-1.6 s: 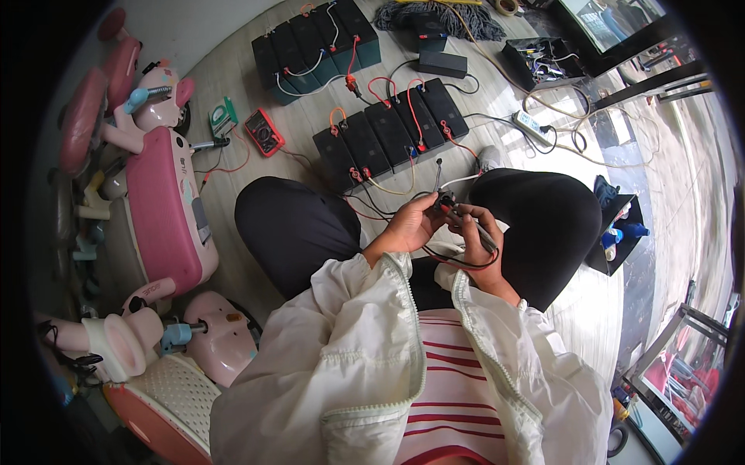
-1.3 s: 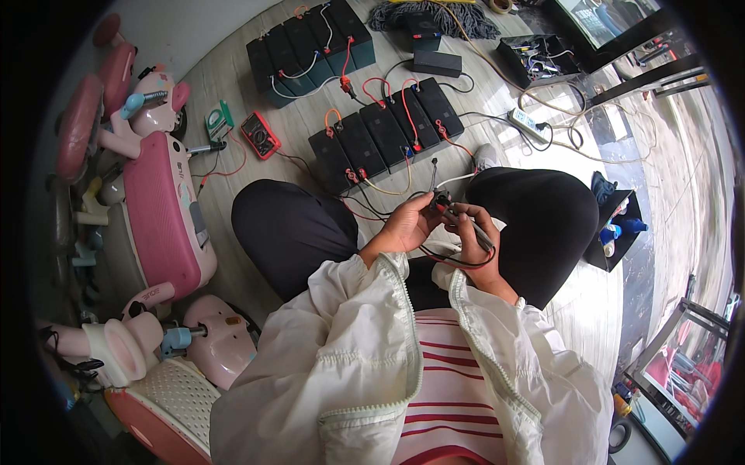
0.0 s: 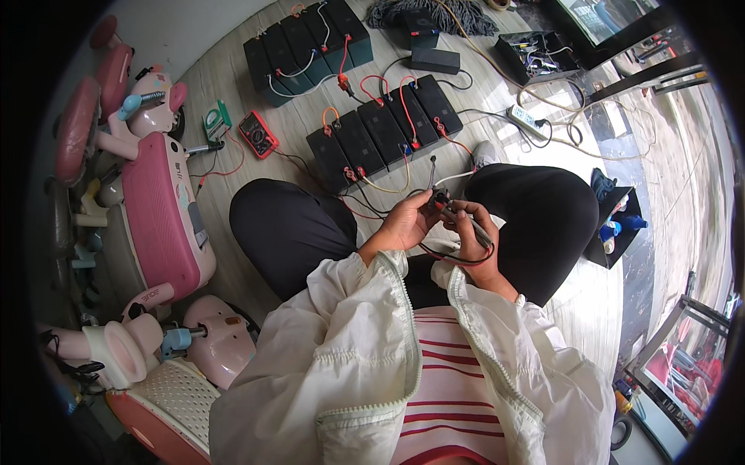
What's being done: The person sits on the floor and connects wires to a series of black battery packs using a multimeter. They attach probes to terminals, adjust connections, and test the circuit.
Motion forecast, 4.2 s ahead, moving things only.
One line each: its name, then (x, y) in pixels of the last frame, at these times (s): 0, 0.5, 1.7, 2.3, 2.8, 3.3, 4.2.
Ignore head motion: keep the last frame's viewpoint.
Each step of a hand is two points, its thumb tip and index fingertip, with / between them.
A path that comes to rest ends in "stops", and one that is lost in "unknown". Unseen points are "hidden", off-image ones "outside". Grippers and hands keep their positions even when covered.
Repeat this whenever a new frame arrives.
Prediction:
black socket connector with wires: (439, 196) (439, 197) (434, 193) (423, 190) (421, 189) (420, 190) (428, 195)
pair of red and black multimeter probes: (468, 223) (468, 224) (467, 222) (453, 233) (451, 234) (459, 229) (470, 223)
left hand: (426, 190)/(440, 193) (425, 190)/(439, 193) (422, 187)/(435, 189) (411, 177)/(426, 189) (407, 177)/(425, 188) (408, 177)/(424, 188) (417, 185)/(425, 191)
right hand: (461, 212)/(455, 206) (461, 213)/(456, 206) (461, 215)/(455, 210) (446, 228)/(444, 219) (446, 229)/(442, 219) (448, 223)/(446, 215) (466, 212)/(456, 207)

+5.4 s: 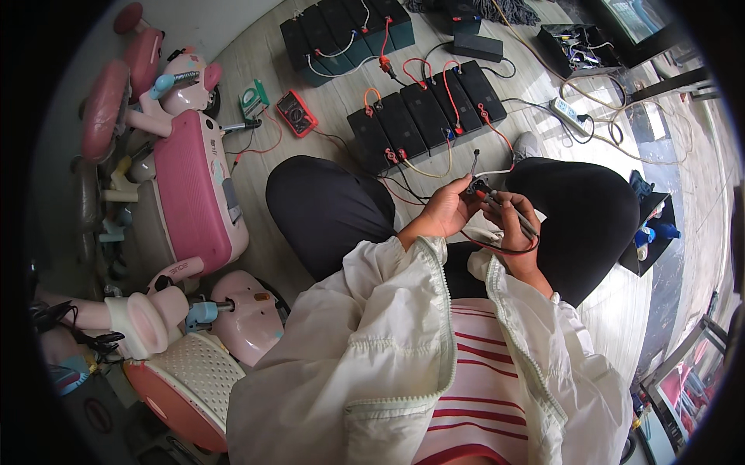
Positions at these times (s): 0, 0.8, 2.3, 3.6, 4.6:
black socket connector with wires: (478, 185) (478, 185) (464, 180) (471, 182) (473, 185)
pair of red and black multimeter probes: (510, 212) (509, 211) (484, 222) (502, 213) (501, 210)
right hand: (508, 201)/(498, 197) (507, 200)/(498, 197) (475, 225)/(471, 206) (499, 205)/(491, 194) (501, 202)/(491, 194)

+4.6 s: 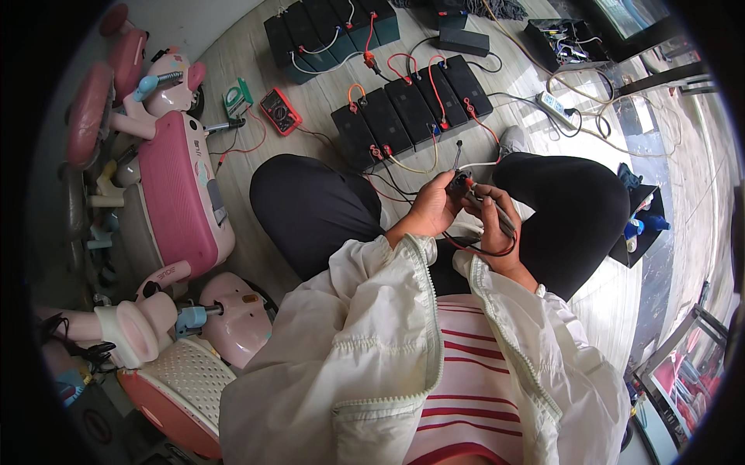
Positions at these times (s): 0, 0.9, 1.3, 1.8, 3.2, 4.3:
black socket connector with wires: (460, 180) (462, 181) (460, 179) (458, 180) (436, 175) (433, 176)
pair of red and black multimeter probes: (489, 206) (490, 206) (493, 207) (489, 208) (476, 212) (473, 212)
left hand: (450, 170)/(462, 173) (453, 172)/(470, 182) (449, 171)/(469, 177) (449, 170)/(469, 178) (427, 160)/(444, 175) (421, 154)/(435, 177)
right hand: (490, 197)/(479, 189) (489, 198)/(479, 190) (488, 199)/(480, 191) (485, 199)/(478, 190) (470, 209)/(467, 196) (467, 209)/(465, 196)

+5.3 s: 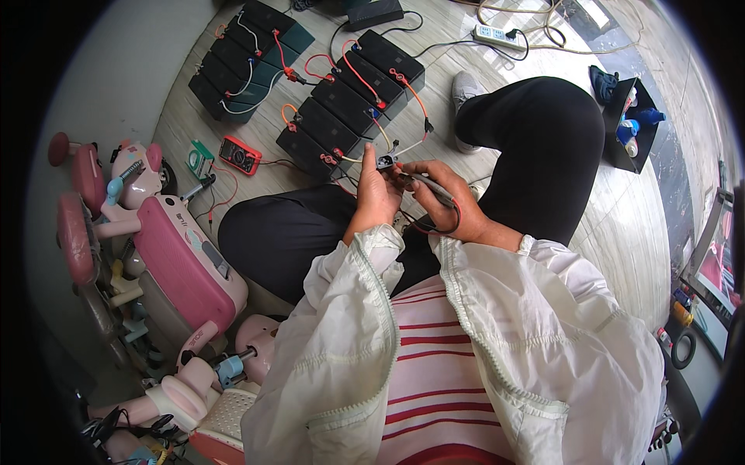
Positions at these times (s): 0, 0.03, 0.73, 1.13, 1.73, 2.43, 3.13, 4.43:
black socket connector with wires: (385, 160) (385, 160) (386, 162) (389, 160) (394, 157) (402, 154) (406, 159) (406, 160)
pair of red and black multimeter probes: (427, 185) (427, 185) (429, 186) (426, 191) (452, 169) (445, 173) stops
left hand: (363, 144)/(390, 161) (364, 143)/(390, 161) (364, 144)/(389, 162) (369, 145)/(391, 161) (374, 148)/(396, 155) (385, 147)/(404, 152) stops
right hand: (418, 185)/(410, 168) (419, 185)/(410, 168) (418, 185)/(409, 167) (416, 192)/(401, 175) (441, 161)/(432, 155) (436, 166)/(427, 161) stops

